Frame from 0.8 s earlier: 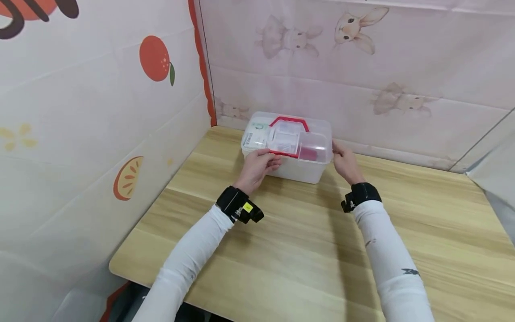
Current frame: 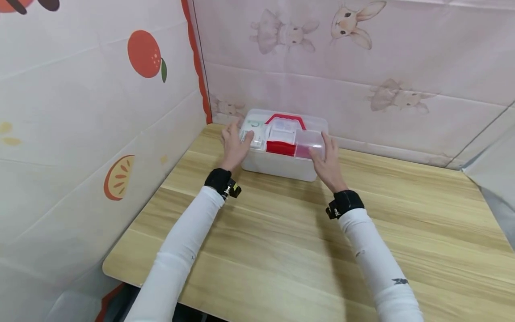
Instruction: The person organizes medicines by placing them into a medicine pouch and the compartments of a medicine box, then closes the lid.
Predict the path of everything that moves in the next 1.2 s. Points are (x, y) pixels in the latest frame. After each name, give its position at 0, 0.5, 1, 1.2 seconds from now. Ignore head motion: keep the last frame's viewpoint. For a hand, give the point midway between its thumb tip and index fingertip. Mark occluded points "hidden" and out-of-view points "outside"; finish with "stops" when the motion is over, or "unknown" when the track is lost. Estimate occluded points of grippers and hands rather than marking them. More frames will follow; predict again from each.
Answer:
white compartment tray of medicines: (270, 134) (271, 133) (280, 138) hidden
clear-lidded medicine box with red handle: (283, 146) (285, 145) (293, 148) hidden
left hand: (245, 126) (248, 128) (257, 131) unknown
right hand: (311, 141) (305, 152) (316, 156) unknown

